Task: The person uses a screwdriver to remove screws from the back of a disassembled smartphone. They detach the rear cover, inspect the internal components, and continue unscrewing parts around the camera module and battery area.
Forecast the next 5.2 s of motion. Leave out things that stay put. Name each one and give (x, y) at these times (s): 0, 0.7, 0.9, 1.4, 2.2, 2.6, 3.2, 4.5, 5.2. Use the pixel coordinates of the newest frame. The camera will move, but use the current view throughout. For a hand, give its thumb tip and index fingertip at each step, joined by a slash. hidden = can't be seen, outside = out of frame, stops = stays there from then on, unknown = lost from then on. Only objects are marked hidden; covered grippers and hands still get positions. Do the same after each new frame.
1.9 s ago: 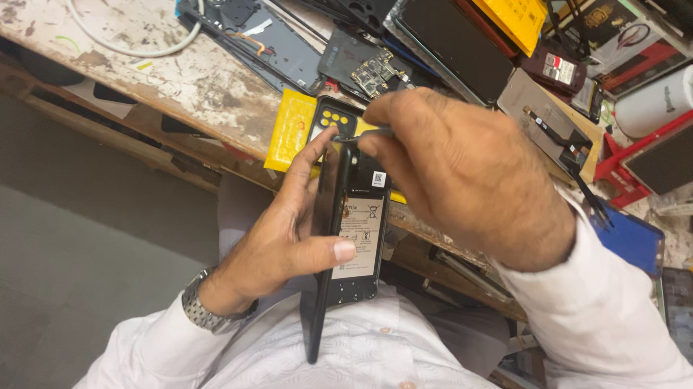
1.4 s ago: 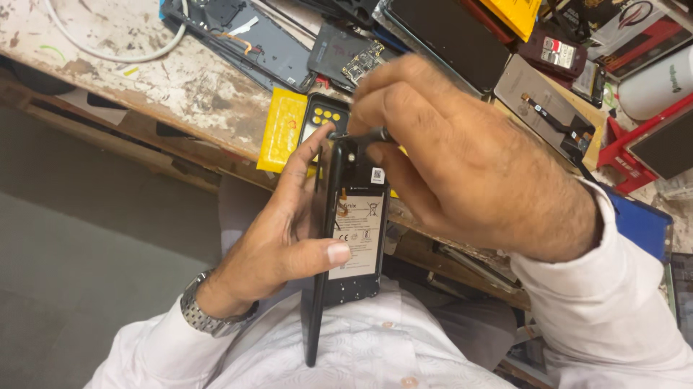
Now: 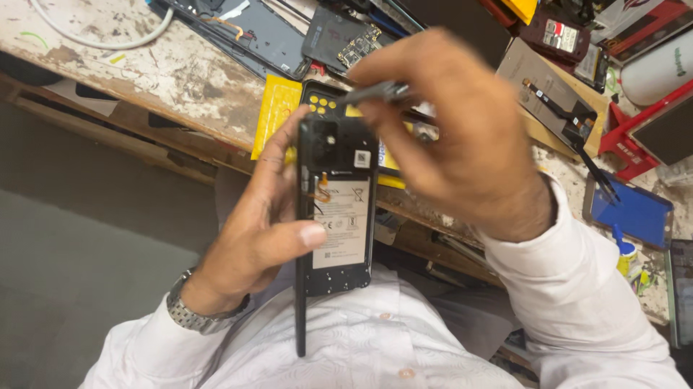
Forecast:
black smartphone with loose rear cover: (334, 214) (297, 199) (298, 200) (299, 201) (304, 206) (305, 207) (307, 207) (306, 208) (312, 206)
silver precision screwdriver: (383, 93) (422, 127) (420, 125) (428, 123) (411, 134) (406, 139) (399, 136) (362, 120) (365, 104)
left hand: (316, 232)/(303, 115) (268, 202)/(259, 103) (265, 203)/(267, 106) (273, 202)/(271, 109) (280, 200)/(280, 112) (281, 203)/(282, 111) (289, 212)/(281, 111) (291, 200)/(285, 110) (298, 205)/(290, 109)
right hand: (378, 106)/(384, 77) (410, 125)/(421, 106) (407, 125)/(419, 104) (424, 133)/(449, 112) (403, 145)/(421, 131) (396, 149)/(408, 137) (389, 141)/(403, 128) (367, 140)/(349, 102) (360, 104)/(362, 81)

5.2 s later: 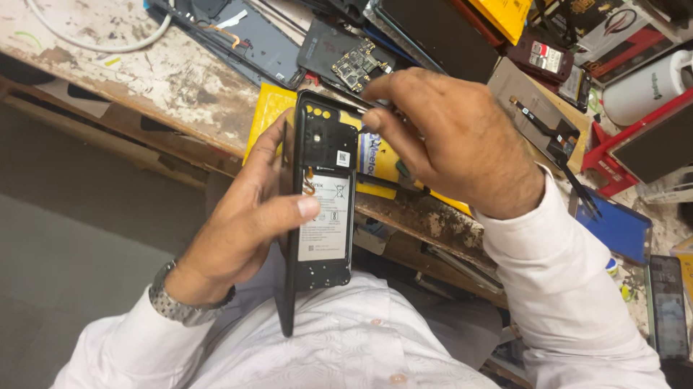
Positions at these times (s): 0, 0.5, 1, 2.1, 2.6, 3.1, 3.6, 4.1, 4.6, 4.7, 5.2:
black smartphone with loose rear cover: (318, 210) (314, 204) (314, 202) hidden hidden hidden (320, 234) (328, 213) stops
silver precision screwdriver: (375, 112) (431, 112) (435, 127) hidden hidden hidden (443, 167) (440, 153) (433, 156) (433, 157) (427, 151)
left hand: (307, 207)/(299, 115) (298, 201)/(293, 113) (294, 198)/(292, 114) (273, 363)/(269, 332) unknown
right hand: (369, 112)/(373, 91) (422, 109)/(425, 87) (434, 123)/(436, 105) (392, 364)/(391, 354) unknown

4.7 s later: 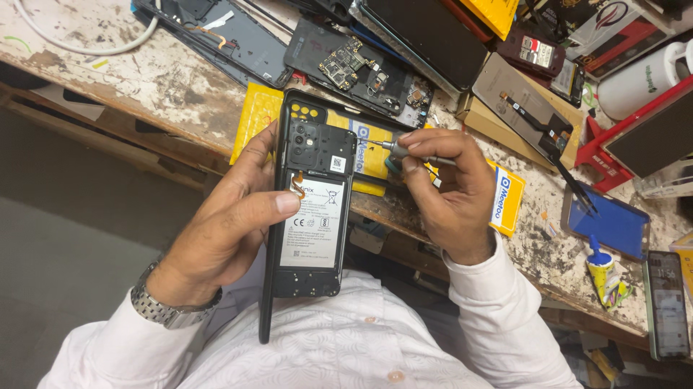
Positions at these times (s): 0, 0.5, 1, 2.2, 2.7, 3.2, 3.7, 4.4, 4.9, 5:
silver precision screwdriver: (414, 152) (407, 147) (382, 141) (392, 134) (396, 133) (393, 131) (388, 132) (401, 123) (385, 128) (397, 124)
left hand: (288, 199)/(295, 124) (306, 207)/(304, 123) (306, 209)/(300, 123) (306, 208)/(304, 123) (307, 206)/(305, 123) (305, 205)/(304, 123) (305, 204)/(304, 121) (309, 205)/(305, 124) (303, 200)/(301, 123) (302, 199)/(299, 120)
right hand: (408, 164)/(417, 152) (404, 153)/(408, 141) (397, 153)/(395, 140) (393, 147)/(414, 123) (399, 141)/(421, 124) (390, 140)/(410, 118) (385, 137)/(384, 116) (384, 139)/(387, 110) (377, 138)/(380, 107) (398, 122)/(396, 91)

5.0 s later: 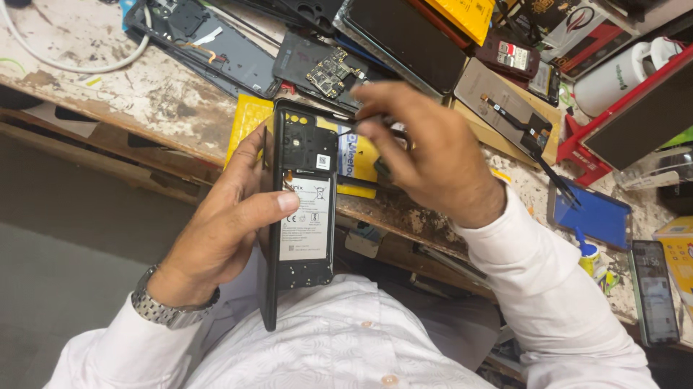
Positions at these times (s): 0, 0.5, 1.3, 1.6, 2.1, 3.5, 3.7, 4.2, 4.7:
black smartphone with loose rear cover: (300, 211) (288, 204) (289, 205) (289, 204) (288, 203) (291, 209) (290, 212) (293, 218) (290, 218)
silver precision screwdriver: (374, 124) hidden hidden hidden hidden (420, 135) (407, 152) (397, 171) (393, 174)
left hand: (286, 200)/(282, 126) (265, 196)/(266, 121) (264, 198)/(264, 121) (262, 198)/(266, 121) (260, 196)/(263, 122) (264, 203)/(271, 126) (259, 201)/(273, 129) (256, 194)/(289, 136) (254, 192)/(291, 135)
right hand: (375, 122)/(370, 93) (397, 165)/(368, 147) (397, 152)/(372, 138) (400, 165)/(377, 146) (454, 144)/(439, 139) (404, 140)/(430, 121) (404, 159)/(429, 146) (396, 180)/(417, 174) (392, 182)/(412, 170)

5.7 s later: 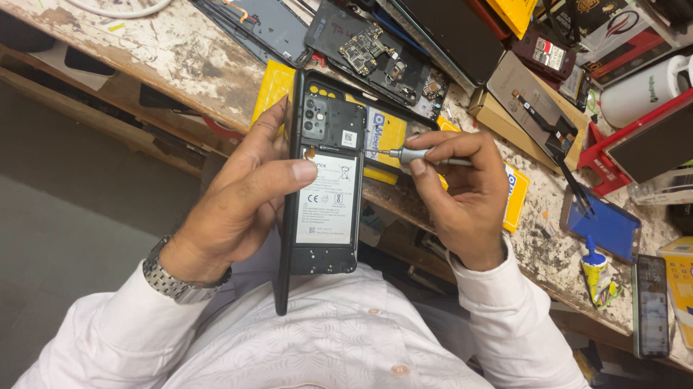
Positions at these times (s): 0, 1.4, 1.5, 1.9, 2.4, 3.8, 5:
black smartphone with loose rear cover: (322, 188) (322, 183) (319, 183) (321, 182) (318, 185) (316, 182) (338, 205)
silver precision screwdriver: (422, 157) (388, 136) (393, 133) (388, 134) (388, 135) (433, 148) (447, 139)
left hand: (302, 170)/(306, 99) (316, 171)/(307, 88) (316, 172)/(307, 90) (314, 173)/(307, 89) (314, 173)/(304, 89) (302, 171)/(297, 90) (332, 224)/(338, 111)
right hand: (418, 166)/(436, 154) (400, 143)/(422, 124) (397, 139)/(421, 123) (392, 140)/(415, 115) (383, 144)/(411, 120) (427, 149)/(437, 138) (451, 145)/(454, 129)

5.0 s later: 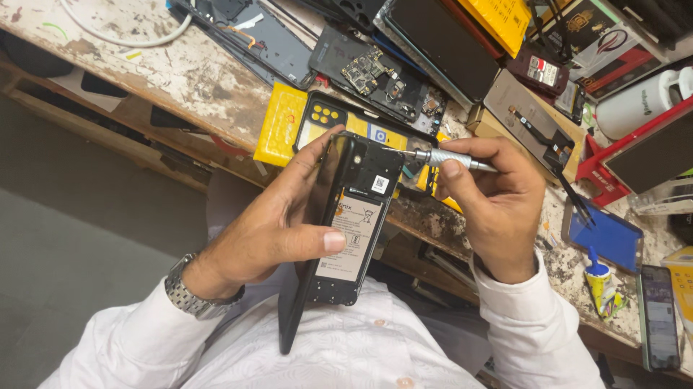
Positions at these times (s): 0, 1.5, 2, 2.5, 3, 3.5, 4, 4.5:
silver precision screwdriver: (446, 159) (423, 174) (421, 178) (410, 181) (395, 184) (403, 182) stops
left hand: (337, 242)/(341, 133) (329, 235)/(343, 140) (331, 231)/(342, 142) (338, 239)/(346, 142) (349, 247)/(344, 140) (351, 249)/(344, 139) (346, 245)/(345, 138) (348, 244)/(344, 136)
right hand: (449, 164)/(452, 149) (432, 177)/(435, 165) (427, 184)/(435, 175) (417, 190)/(425, 182) (400, 205)/(407, 173) (410, 199)/(420, 164) (405, 198)/(421, 163) (403, 189)/(427, 169)

